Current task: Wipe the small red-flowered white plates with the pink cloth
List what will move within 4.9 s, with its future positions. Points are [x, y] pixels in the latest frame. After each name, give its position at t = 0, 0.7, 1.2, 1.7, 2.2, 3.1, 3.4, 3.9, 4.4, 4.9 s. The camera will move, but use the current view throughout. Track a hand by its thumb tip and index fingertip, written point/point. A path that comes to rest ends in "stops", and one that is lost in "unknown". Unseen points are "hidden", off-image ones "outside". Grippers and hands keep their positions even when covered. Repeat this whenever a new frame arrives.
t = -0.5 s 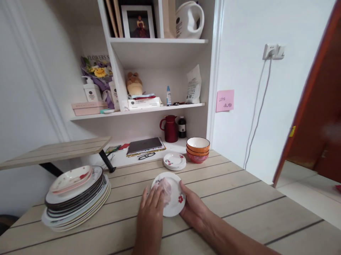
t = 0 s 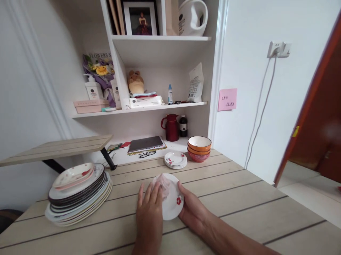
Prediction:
pink cloth: [161, 187] [159, 186] [167, 189] [155, 186] [155, 185] [156, 184] [170, 188] [159, 187] [164, 190] [164, 192]
left hand: [159, 197]/[164, 189] [156, 197]/[161, 189] [163, 199]/[168, 191] [155, 194]/[156, 185] [154, 196]/[157, 188] [155, 195]/[160, 185] [167, 200]/[172, 187] [159, 195]/[163, 183] [164, 198]/[168, 187] [156, 197]/[156, 180]
right hand: [175, 182]/[165, 184] [176, 182]/[164, 184] [175, 182]/[164, 185] [177, 179]/[165, 181] [174, 187]/[165, 185] [171, 191]/[164, 188] [177, 179]/[167, 182] [177, 180]/[165, 181] [174, 183]/[163, 184] [180, 180]/[166, 181]

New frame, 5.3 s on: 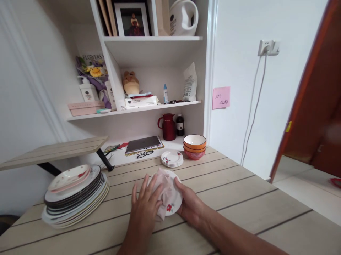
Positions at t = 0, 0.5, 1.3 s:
small red-flowered white plate: [165, 193] [160, 199] [163, 192]
left hand: [154, 198]/[163, 186] [156, 197]/[165, 187] [155, 199]/[160, 194]

